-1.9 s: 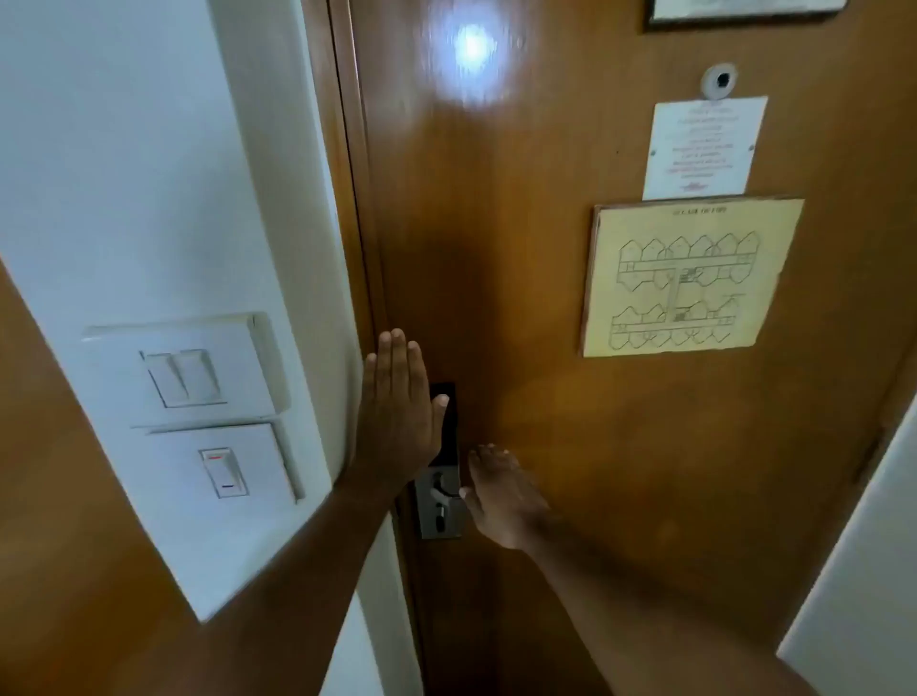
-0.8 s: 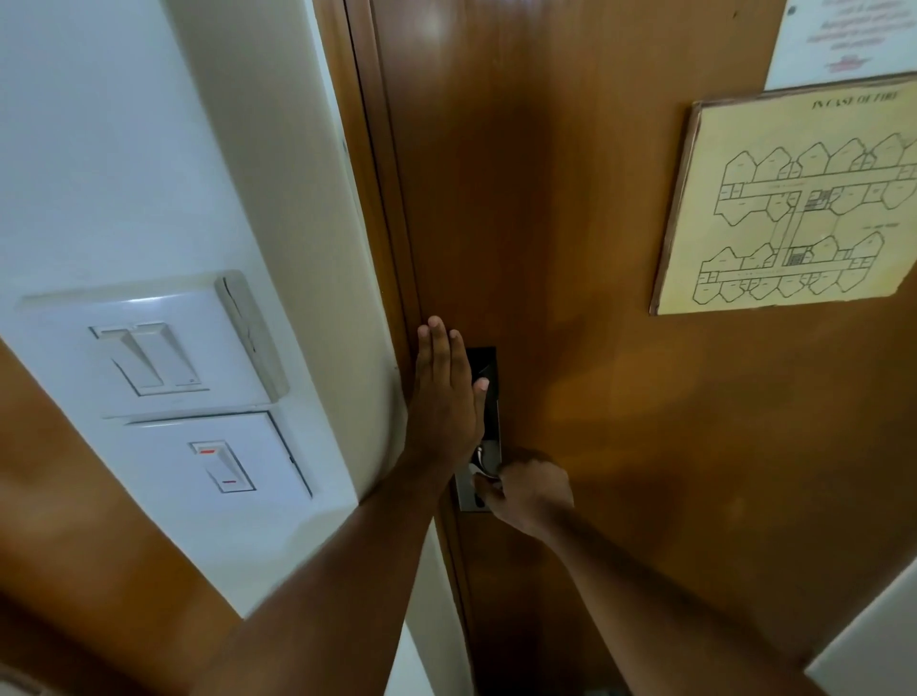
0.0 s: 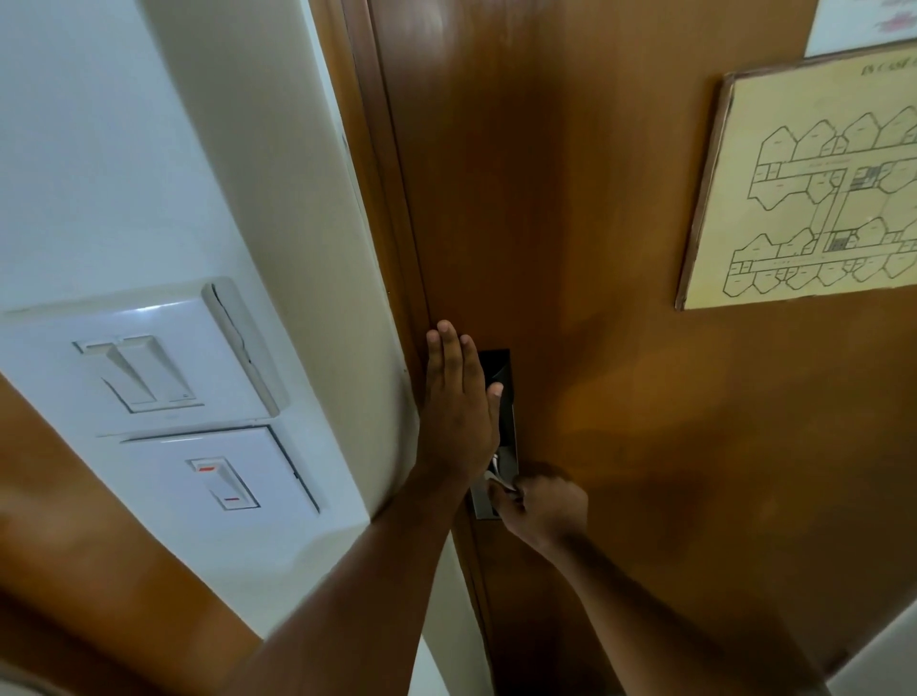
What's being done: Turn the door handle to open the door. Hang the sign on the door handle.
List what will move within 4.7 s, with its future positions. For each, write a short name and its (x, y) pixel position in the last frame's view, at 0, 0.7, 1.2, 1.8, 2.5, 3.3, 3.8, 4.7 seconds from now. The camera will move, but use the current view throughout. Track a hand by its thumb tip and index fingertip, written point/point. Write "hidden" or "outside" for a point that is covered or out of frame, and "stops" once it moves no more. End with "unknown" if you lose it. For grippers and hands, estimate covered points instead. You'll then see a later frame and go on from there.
brown wooden door: (709, 344) (739, 367) (812, 421) (893, 552) outside outside outside outside
silver lever door handle: (516, 492) (527, 535) (563, 632) outside outside hidden hidden hidden
left hand: (496, 378)/(461, 339) (498, 410)/(462, 362) (527, 496)/(475, 438) outside unknown
right hand: (488, 483)/(523, 515) (494, 523)/(544, 560) (523, 616)/(575, 653) outside outside unknown

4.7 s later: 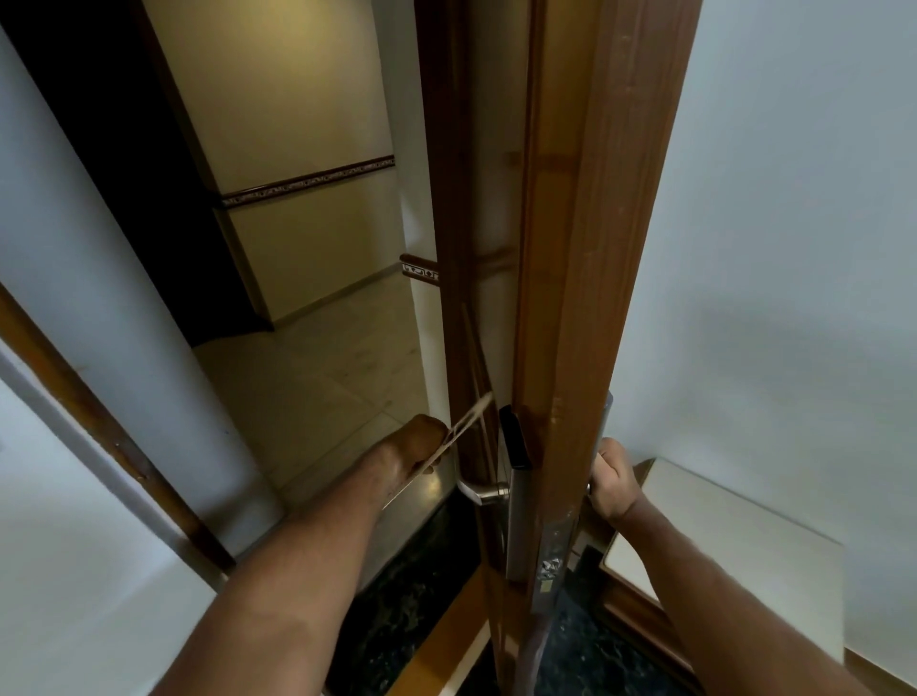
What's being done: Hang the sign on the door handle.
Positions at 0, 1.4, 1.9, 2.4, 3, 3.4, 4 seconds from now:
brown wooden door: (523, 309) (449, 300) (399, 297) (361, 283) (340, 275) (316, 271) (307, 268)
silver lever door handle: (596, 484) (495, 480) (408, 478) (315, 454) (268, 437) (246, 426) (228, 417)
white door hanger sign: (437, 452) (270, 538) (204, 578) (168, 479) (149, 373) (132, 333) (122, 330)
left hand: (442, 436)/(450, 447) (231, 455)/(239, 455) (102, 537)/(116, 529) (94, 461)/(99, 460) (99, 374)/(110, 370) (51, 333)/(68, 335) (41, 323)/(58, 328)
right hand: (570, 437)/(557, 470) (482, 442)/(481, 469) (392, 440)/(405, 484) (298, 428)/(325, 470) (261, 427)/(270, 447) (240, 416)/(249, 432) (222, 408)/(236, 421)

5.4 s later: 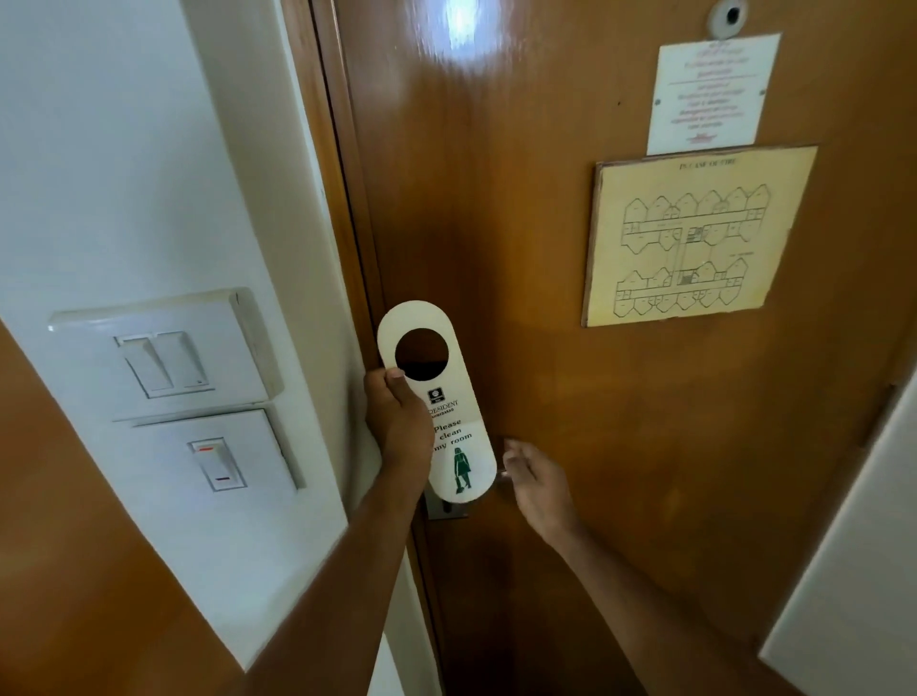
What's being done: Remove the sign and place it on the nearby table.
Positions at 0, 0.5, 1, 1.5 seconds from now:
white door hanger sign: (437, 402) (603, 464) outside outside
left hand: (392, 370)/(398, 373) (541, 431)/(548, 428) outside outside
right hand: (506, 454)/(492, 449) (645, 545)/(661, 530) outside unknown

